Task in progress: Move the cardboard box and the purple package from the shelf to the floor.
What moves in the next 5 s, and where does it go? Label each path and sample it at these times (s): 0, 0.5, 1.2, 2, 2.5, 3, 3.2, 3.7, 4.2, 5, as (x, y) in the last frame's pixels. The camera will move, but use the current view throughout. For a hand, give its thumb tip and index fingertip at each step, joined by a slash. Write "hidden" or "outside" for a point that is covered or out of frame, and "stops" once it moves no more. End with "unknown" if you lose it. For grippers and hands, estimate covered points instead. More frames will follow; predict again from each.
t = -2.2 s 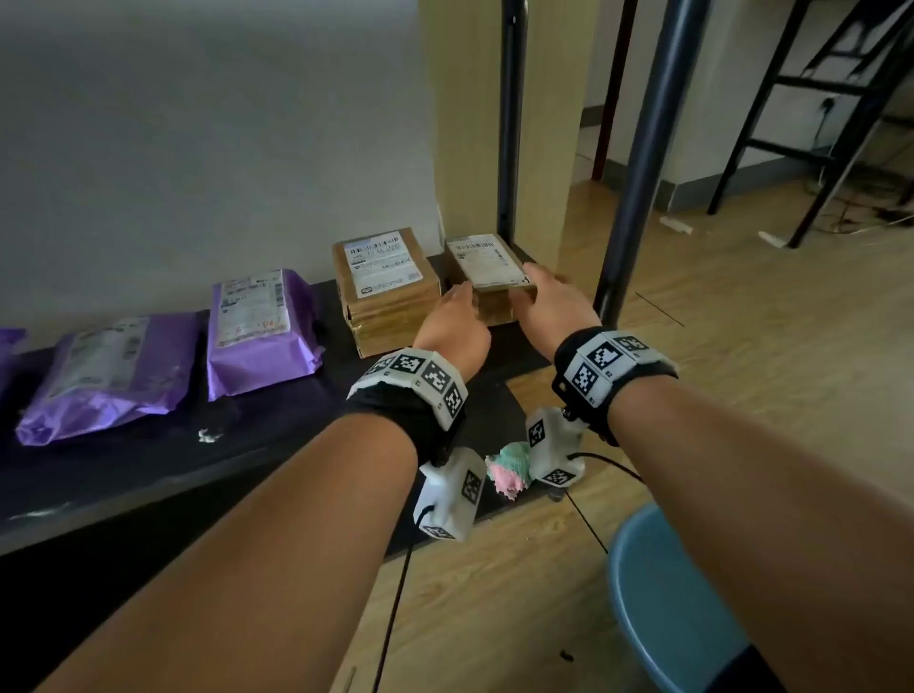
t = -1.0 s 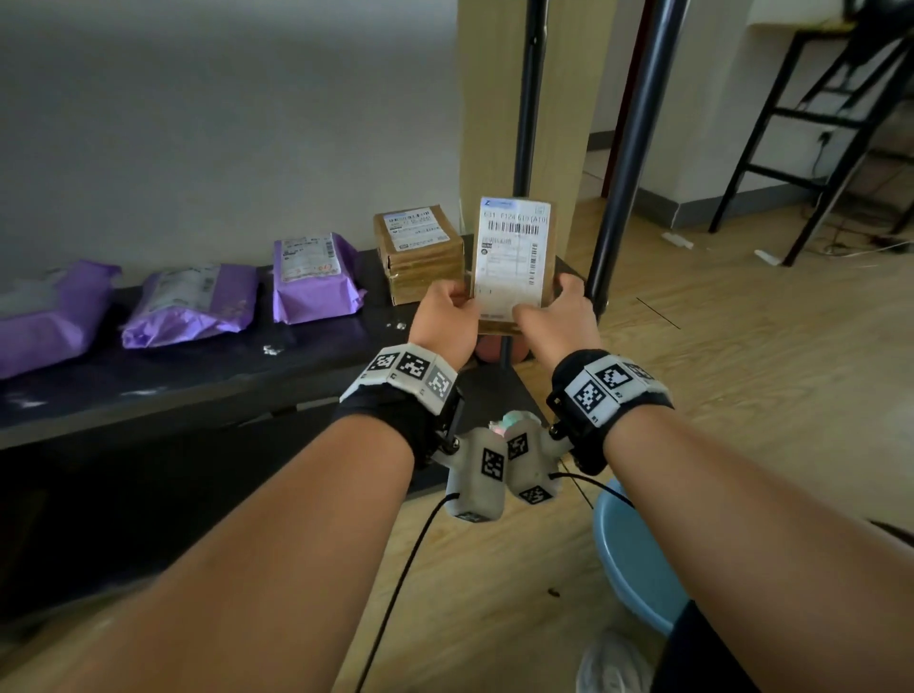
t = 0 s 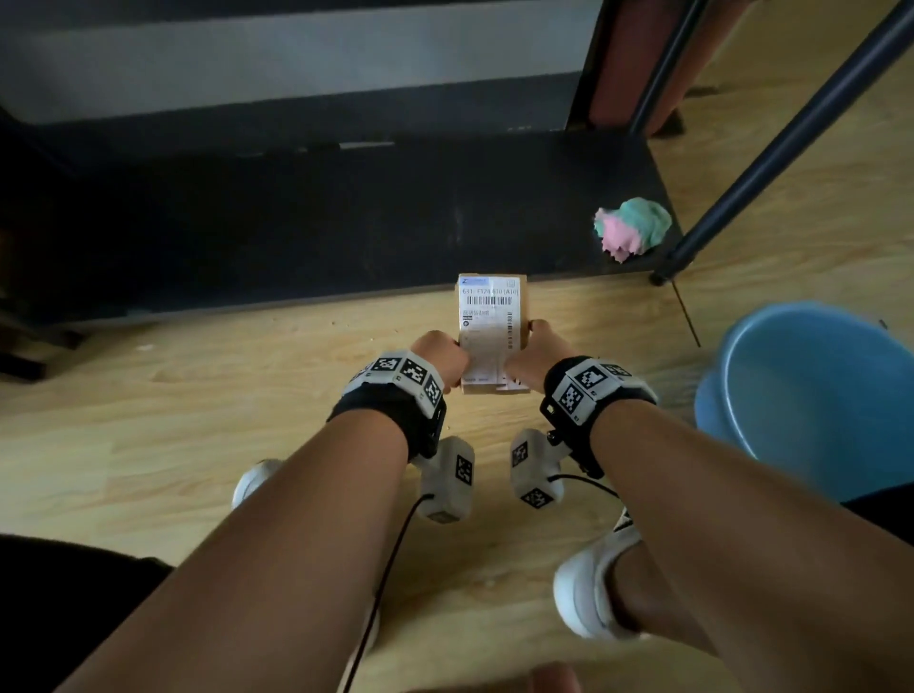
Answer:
larger brown cardboard box: outside outside outside outside outside outside outside (432, 236) (421, 324) (435, 340)
left hand: (460, 362)/(462, 373) (485, 359)/(491, 353) (452, 178)/(494, 171) outside outside outside (471, 4)/outside (390, 297)/(391, 270) (393, 356)/(391, 367) (398, 337)/(396, 333)
right hand: (512, 368)/(518, 335) (527, 358)/(531, 345) (576, 202)/(557, 180) outside outside outside outside (468, 264)/(511, 211) (432, 344)/(454, 327) (463, 322)/(466, 329)

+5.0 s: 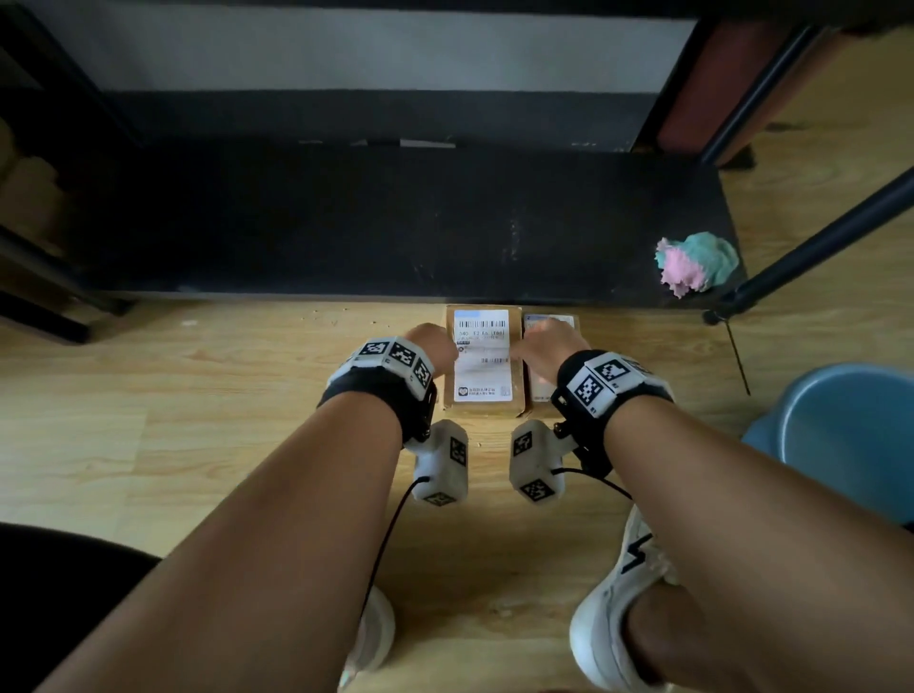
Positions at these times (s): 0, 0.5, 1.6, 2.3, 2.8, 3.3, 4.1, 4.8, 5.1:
boxy purple package: outside outside outside outside (383, 243) (402, 337) (406, 365) (403, 377) (403, 377)
left hand: (446, 351)/(442, 346) (411, 206)/(425, 199) outside (324, 2)/outside (321, 315)/(333, 289) (369, 372)/(362, 377) (364, 362)/(364, 359) (256, 121)/(293, 100) outside
right hand: (514, 345)/(514, 351) (540, 228)/(547, 204) outside outside (413, 280)/(430, 248) (420, 349)/(420, 348) (424, 358)/(422, 367) (411, 132)/(371, 138) outside

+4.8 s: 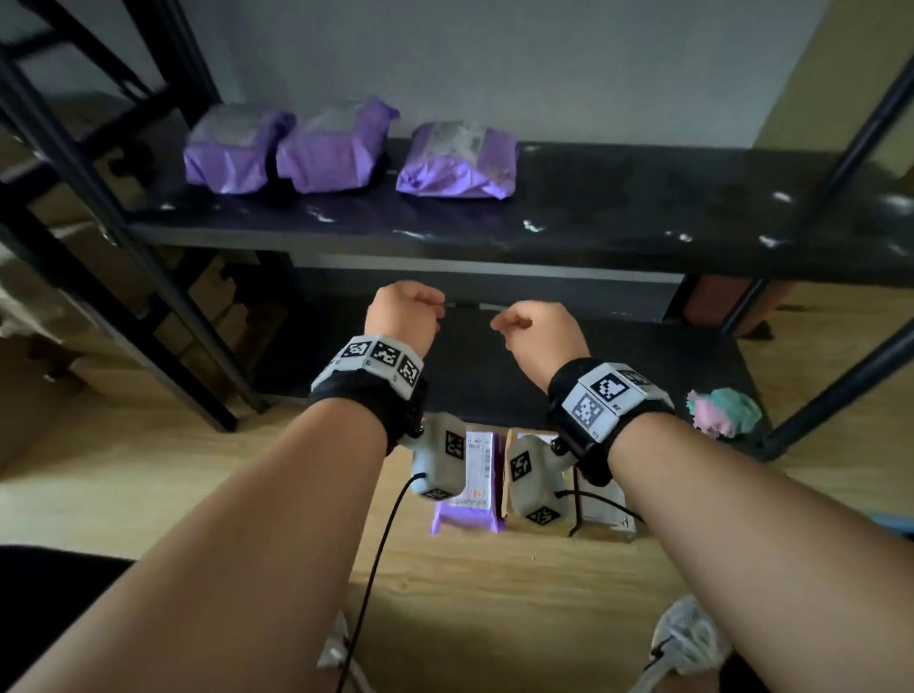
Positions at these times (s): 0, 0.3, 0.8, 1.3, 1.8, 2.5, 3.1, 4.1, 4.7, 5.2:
wide purple package: (458, 161) (458, 161) (459, 158) (450, 139) (389, 223) (381, 423) (394, 471) stops
left hand: (423, 310)/(447, 302) (413, 198)/(438, 186) (411, 159)/(403, 170) (414, 157)/(402, 175) (349, 283)/(344, 254) (346, 441)/(343, 442) (361, 488)/(362, 494) (305, 382)/(307, 358) (258, 185)/(261, 167) (290, 154)/(286, 153)
right hand: (511, 322)/(487, 323) (522, 199)/(487, 197) (510, 170)/(503, 172) (510, 165)/(490, 142) (457, 261)/(465, 207) (427, 448)/(427, 434) (431, 471)/(434, 474) (396, 381)/(385, 388) (362, 170)/(359, 162) (350, 127)/(363, 160)

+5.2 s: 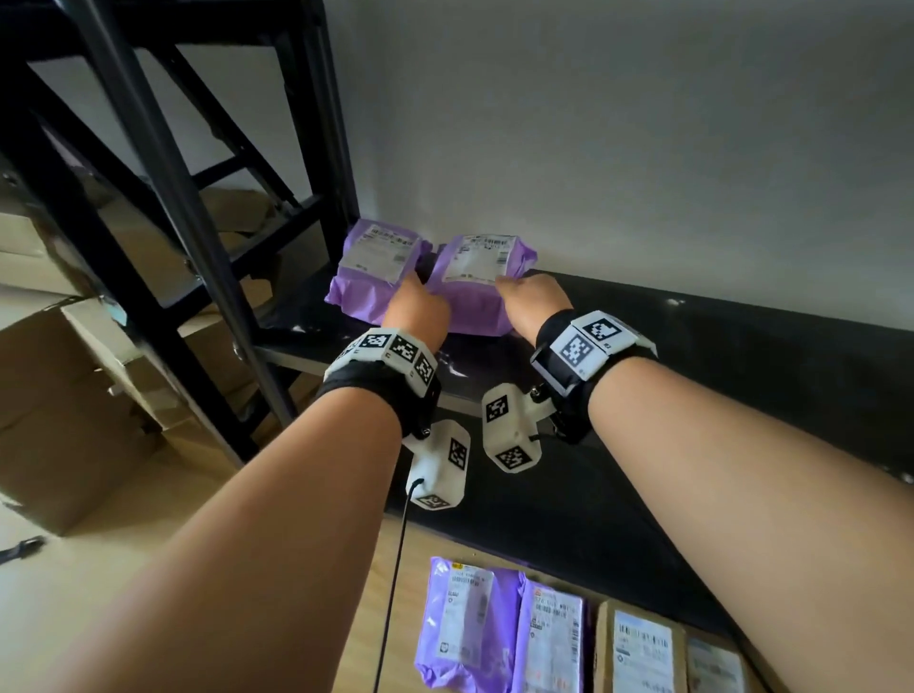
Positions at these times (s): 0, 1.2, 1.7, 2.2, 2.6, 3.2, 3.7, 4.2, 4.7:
purple package with label: (478, 280) (328, 435) (361, 553) (399, 585) (399, 590) (393, 598) stops
left hand: (432, 295)/(423, 286) (276, 521)/(285, 485) (337, 608)/(343, 610) (374, 619)/(367, 615) (363, 602)/(362, 591) (335, 519)/(340, 507) (288, 341)/(290, 323) (326, 300)/(317, 274) (327, 284)/(332, 303)
right hand: (498, 274)/(501, 300) (357, 510)/(361, 463) (379, 605)/(383, 584) (412, 636)/(414, 625) (422, 621)/(426, 606) (408, 525)/(407, 492) (404, 348)/(406, 308) (404, 286)/(405, 294) (391, 285)/(389, 285)

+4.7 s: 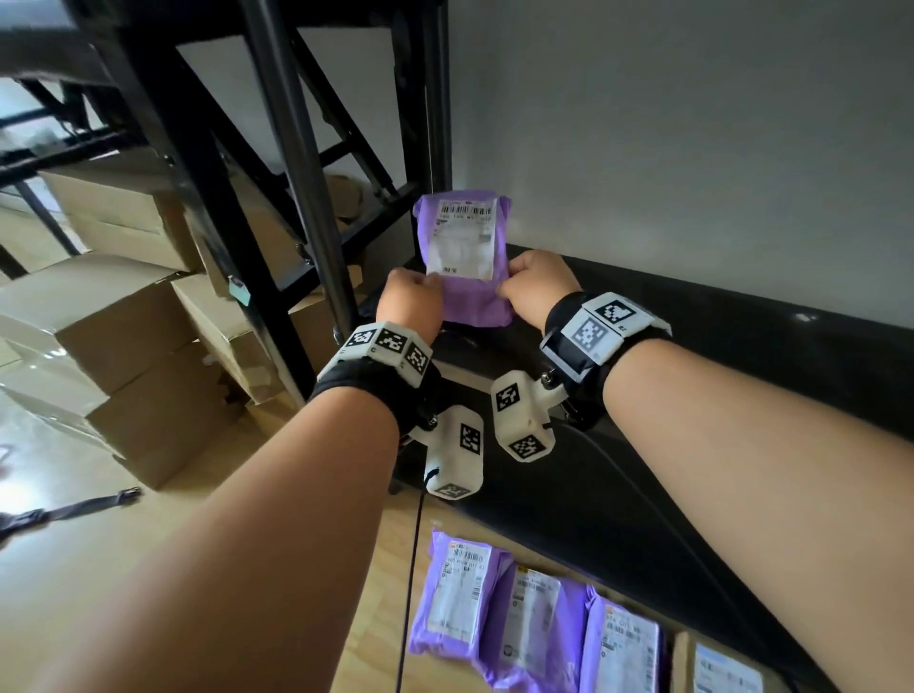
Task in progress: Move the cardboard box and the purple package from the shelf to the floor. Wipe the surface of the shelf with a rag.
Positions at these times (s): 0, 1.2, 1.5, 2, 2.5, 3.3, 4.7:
purple package with label: (464, 256) (401, 525) (392, 549) (399, 566) (388, 540) (388, 540) hidden
left hand: (437, 276)/(436, 295) (374, 583)/(374, 571) (356, 591)/(363, 588) (364, 587)/(355, 565) (427, 545)/(428, 530) (743, 624)/(727, 585) outside
right hand: (501, 281)/(496, 281) (425, 580)/(425, 573) (418, 599)/(412, 603) (426, 604)/(415, 603) (499, 597)/(489, 580) outside outside

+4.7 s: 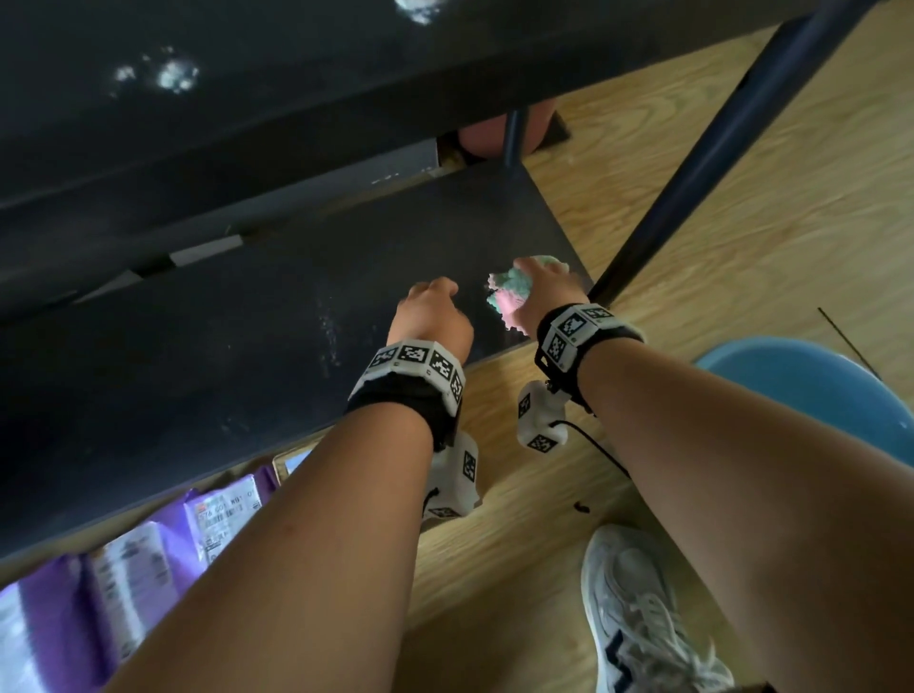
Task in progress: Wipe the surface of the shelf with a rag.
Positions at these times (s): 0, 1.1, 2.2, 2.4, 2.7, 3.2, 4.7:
pink and green rag: (516, 293) (722, 185) outside outside outside outside outside
left hand: (445, 309)/(451, 280) (459, 160)/(521, 120) outside outside outside outside outside
right hand: (523, 315)/(514, 265) (663, 187)/(703, 109) outside outside outside outside outside

